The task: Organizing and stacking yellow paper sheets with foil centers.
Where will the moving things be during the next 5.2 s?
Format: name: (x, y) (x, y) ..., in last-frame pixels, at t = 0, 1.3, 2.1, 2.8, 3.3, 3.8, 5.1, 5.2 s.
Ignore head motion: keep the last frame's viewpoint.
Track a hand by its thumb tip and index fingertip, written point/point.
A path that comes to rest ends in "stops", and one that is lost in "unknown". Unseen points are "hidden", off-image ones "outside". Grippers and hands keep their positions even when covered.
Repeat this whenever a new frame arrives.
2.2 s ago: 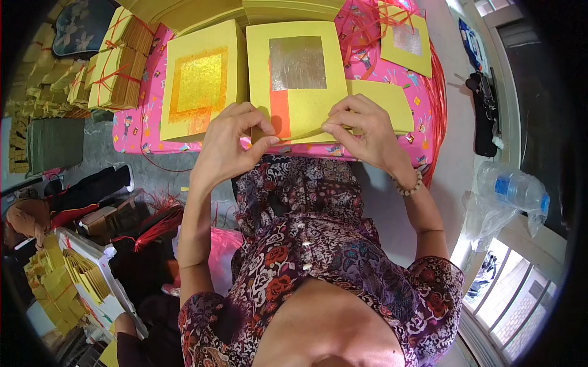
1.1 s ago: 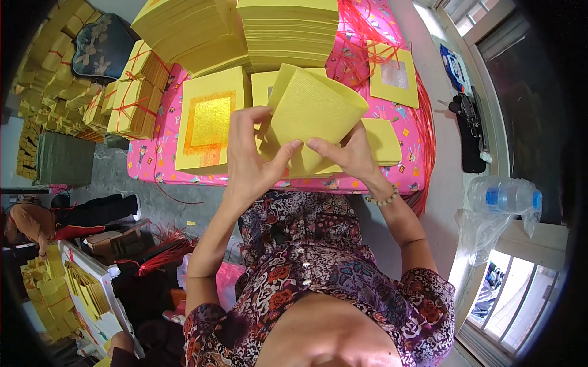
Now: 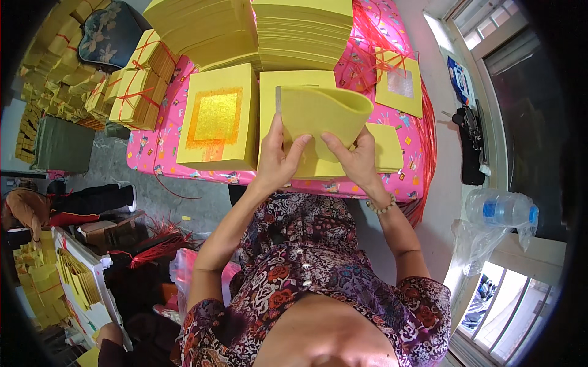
yellow paper sheets with silver foil: (322, 119) (316, 123) (322, 114) (322, 125) (315, 138) (315, 145) (294, 124) (294, 122)
left hand: (308, 135)/(297, 110) (314, 118)/(307, 106) (312, 116)/(306, 93) (309, 124)/(304, 100) (306, 131)/(302, 107) (306, 137)/(304, 118) (278, 122)/(273, 104) (279, 121)/(272, 103)
right hand: (323, 139)/(330, 113) (324, 110)/(320, 103) (326, 121)/(338, 94) (336, 125)/(335, 108) (347, 108)/(338, 100) (334, 144)/(326, 145) (317, 158)/(313, 161) (319, 155)/(316, 160)

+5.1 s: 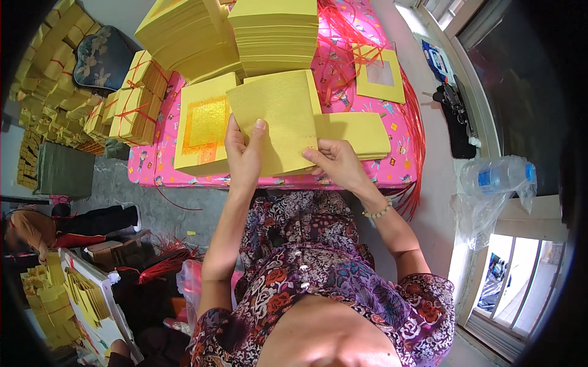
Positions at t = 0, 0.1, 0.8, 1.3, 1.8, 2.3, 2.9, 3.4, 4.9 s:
yellow paper sheets with silver foil: (278, 122) (278, 120) (289, 123) (335, 104) (363, 125) (358, 134) (358, 132) (353, 123) (353, 123)
left hand: (263, 121)/(256, 105) (263, 120)/(256, 105) (276, 126)/(273, 109) (287, 94)/(287, 88) (276, 128)/(276, 120) (275, 130)/(275, 123) (275, 130)/(277, 123) (276, 161)/(270, 148) (270, 165)/(268, 164)
right hand: (304, 152)/(302, 156) (306, 149)/(305, 155) (318, 101)/(317, 103) (372, 104)/(368, 101) (390, 136)/(388, 135) (380, 143)/(381, 142) (381, 143)/(389, 136) (354, 146)/(360, 134) (321, 160)/(323, 156)

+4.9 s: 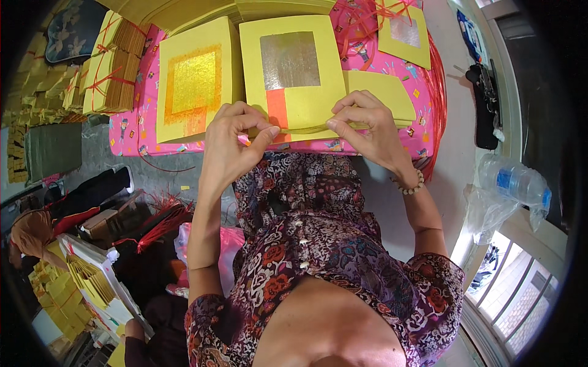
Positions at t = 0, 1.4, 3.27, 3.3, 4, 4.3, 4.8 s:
yellow paper sheets with silver foil: (292, 75) (310, 68) (313, 67) (314, 67) (309, 65) (310, 65) (320, 72)
left hand: (272, 131)/(268, 129) (297, 109)/(267, 73) (303, 74)/(288, 40) (303, 75)/(288, 39) (298, 51)/(298, 43) (298, 55)/(297, 48) (302, 68)/(297, 41)
right hand: (335, 126)/(336, 122) (309, 114)/(312, 61) (317, 68)/(325, 43) (318, 68)/(325, 43) (316, 52)/(310, 44) (316, 52)/(310, 45) (322, 75)/(331, 47)

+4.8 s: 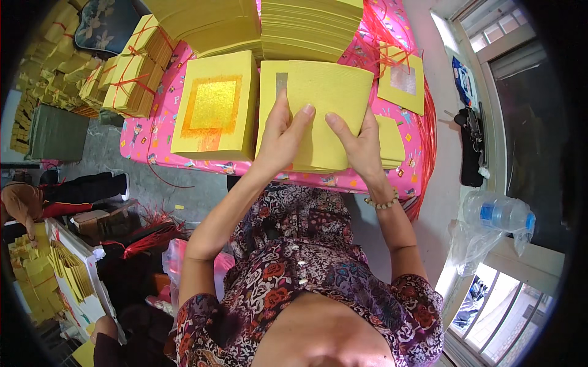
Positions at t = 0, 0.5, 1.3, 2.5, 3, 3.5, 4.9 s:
yellow paper sheets with silver foil: (326, 113) (326, 123) (325, 139) (325, 127) (329, 116) (354, 127) (366, 141)
left hand: (313, 108)/(311, 84) (310, 115)/(305, 87) (310, 126)/(311, 104) (313, 107)/(316, 98) (317, 99)/(318, 86) (338, 109)/(339, 91) (349, 135)/(352, 113)
right hand: (329, 116)/(338, 92) (344, 117)/(335, 107) (359, 109)/(350, 104) (333, 142)/(327, 144) (335, 153)/(327, 154) (362, 143)/(356, 148) (381, 158)/(398, 153)

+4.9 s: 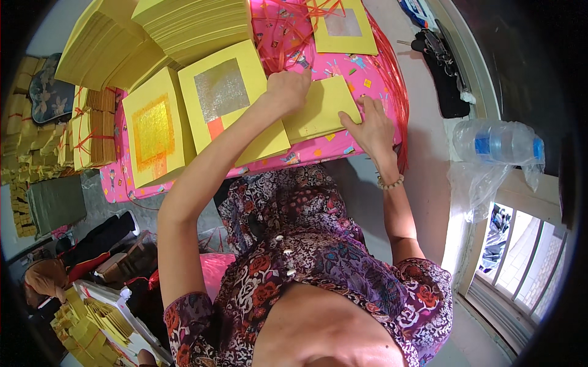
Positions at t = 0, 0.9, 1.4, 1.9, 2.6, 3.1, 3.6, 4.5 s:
yellow paper sheets with silver foil: (320, 105) (288, 107) stops
left hand: (303, 103)/(300, 80) (262, 117)/(263, 103) (230, 167)/(224, 149) (235, 169)/(223, 152) (236, 170)/(224, 153) (236, 167)/(223, 154) (237, 146)/(231, 128) (211, 121)/(162, 100)
right hand: (345, 116)/(363, 104) (316, 113)/(319, 95) (272, 154)/(272, 137) (269, 145)/(274, 140) (270, 143)/(274, 140) (269, 143)/(276, 139) (258, 132)/(262, 117) (239, 140)/(240, 88)

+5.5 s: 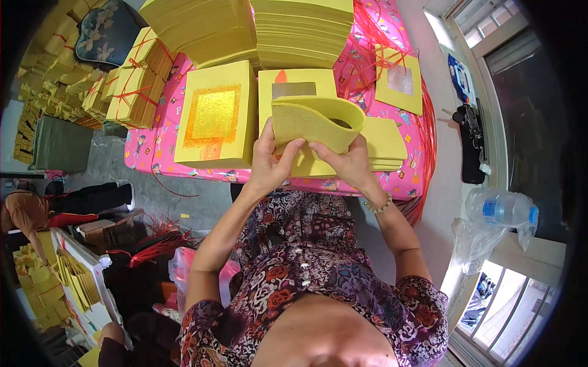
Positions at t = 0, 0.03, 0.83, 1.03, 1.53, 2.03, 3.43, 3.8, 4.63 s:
yellow paper sheets with silver foil: (314, 128) (314, 129) (314, 114) (314, 115) (318, 116) (320, 121) (314, 132) (309, 122) (355, 130)
left hand: (301, 140)/(294, 120) (301, 140)/(294, 119) (312, 112)/(303, 88) unknown
right hand: (312, 149)/(317, 123) (312, 148)/(317, 123) (323, 106)/(322, 96) (324, 106)/(321, 97) (327, 114)/(328, 95) (343, 114)/(334, 101) (337, 146)/(327, 150) (333, 158)/(326, 163) (384, 131)/(383, 117)

